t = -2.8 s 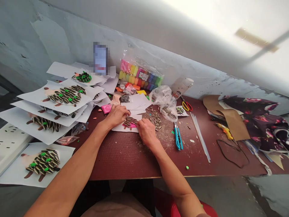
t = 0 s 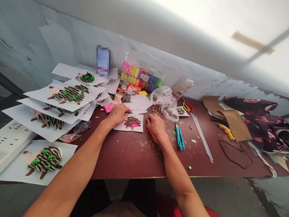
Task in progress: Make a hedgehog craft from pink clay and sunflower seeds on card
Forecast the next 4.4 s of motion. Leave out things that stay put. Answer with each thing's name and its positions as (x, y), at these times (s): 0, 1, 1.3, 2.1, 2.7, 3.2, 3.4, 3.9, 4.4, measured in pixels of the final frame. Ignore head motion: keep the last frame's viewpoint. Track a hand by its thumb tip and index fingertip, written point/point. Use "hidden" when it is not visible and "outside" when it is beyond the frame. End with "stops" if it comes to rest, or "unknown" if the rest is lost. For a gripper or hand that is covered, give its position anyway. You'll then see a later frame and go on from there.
striped sunflower seed: hidden hidden hidden hidden hidden hidden (155, 126) (152, 121) (141, 124)
right hand: (148, 118)/(147, 120) (136, 123)/(134, 124) (136, 123)/(133, 124) (136, 124)/(134, 125) (149, 120)/(146, 121) (158, 125)/(155, 125) (158, 127)/(155, 127) (153, 122)/(151, 123) (143, 125)/(141, 125)

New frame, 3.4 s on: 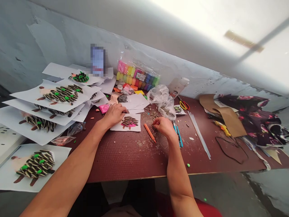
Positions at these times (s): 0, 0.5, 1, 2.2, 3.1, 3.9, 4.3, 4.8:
striped sunflower seed: (153, 125) (149, 120) (138, 123) (134, 124) (134, 123) hidden hidden hidden
right hand: (156, 126)/(153, 126) (150, 121)/(148, 122) (140, 124)/(138, 124) (137, 124)/(134, 125) (136, 124)/(134, 127) (156, 120)/(154, 121) (157, 119)/(154, 119) (152, 120)/(151, 121)

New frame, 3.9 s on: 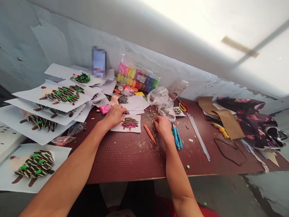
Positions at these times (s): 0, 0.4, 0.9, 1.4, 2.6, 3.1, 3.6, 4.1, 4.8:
striped sunflower seed: hidden hidden (150, 120) (149, 117) (133, 125) (132, 125) (132, 126) (131, 125) hidden
right hand: (156, 121)/(154, 122) (156, 120)/(154, 120) (152, 121)/(151, 122) (151, 118)/(149, 119) (134, 126)/(133, 127) (133, 126)/(133, 127) (133, 126)/(132, 127) (132, 125)/(131, 127) (145, 119)/(143, 120)

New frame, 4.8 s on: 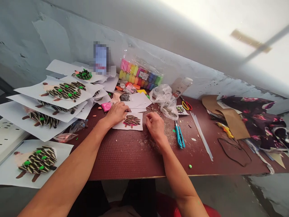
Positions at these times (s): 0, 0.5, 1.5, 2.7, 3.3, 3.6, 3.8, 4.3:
right hand: (147, 117)/(145, 118) (160, 117)/(157, 118) (161, 117)/(157, 113) (156, 117)/(154, 116) (152, 117)/(148, 117) (149, 120)/(146, 120) (148, 119)/(146, 121) (146, 118)/(143, 119)

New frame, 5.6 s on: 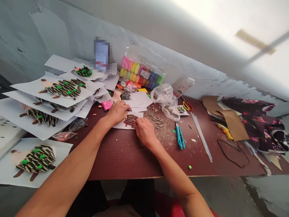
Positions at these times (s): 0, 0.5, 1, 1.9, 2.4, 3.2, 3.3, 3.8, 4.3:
left hand: (126, 110)/(130, 111) (130, 109)/(134, 109) (138, 114)/(138, 110) (138, 114)/(138, 108) (138, 114)/(139, 108) (137, 109)/(136, 104) (134, 106)/(134, 101) (129, 110)/(130, 105) (130, 111)/(131, 107)
right hand: (134, 123)/(134, 126) (148, 118)/(145, 120) (147, 119)/(145, 121) (141, 120)/(139, 121) (140, 120)/(138, 121) (144, 119)/(141, 120) (143, 119)/(141, 120) (137, 121)/(134, 120) (133, 124)/(131, 120)

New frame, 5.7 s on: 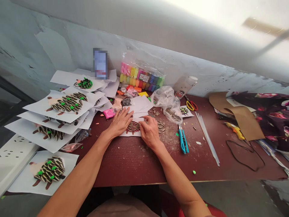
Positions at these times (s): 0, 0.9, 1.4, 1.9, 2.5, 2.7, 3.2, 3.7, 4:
left hand: (131, 118)/(133, 112) (124, 113)/(130, 110) (126, 116)/(130, 117) stops
right hand: (140, 125)/(137, 123) (147, 124)/(144, 125) (144, 123)/(143, 125) (144, 119)/(142, 121) (144, 121)/(141, 120) (144, 121)/(141, 121) (144, 122)/(138, 121) (143, 123)/(138, 121) (143, 122)/(140, 118)

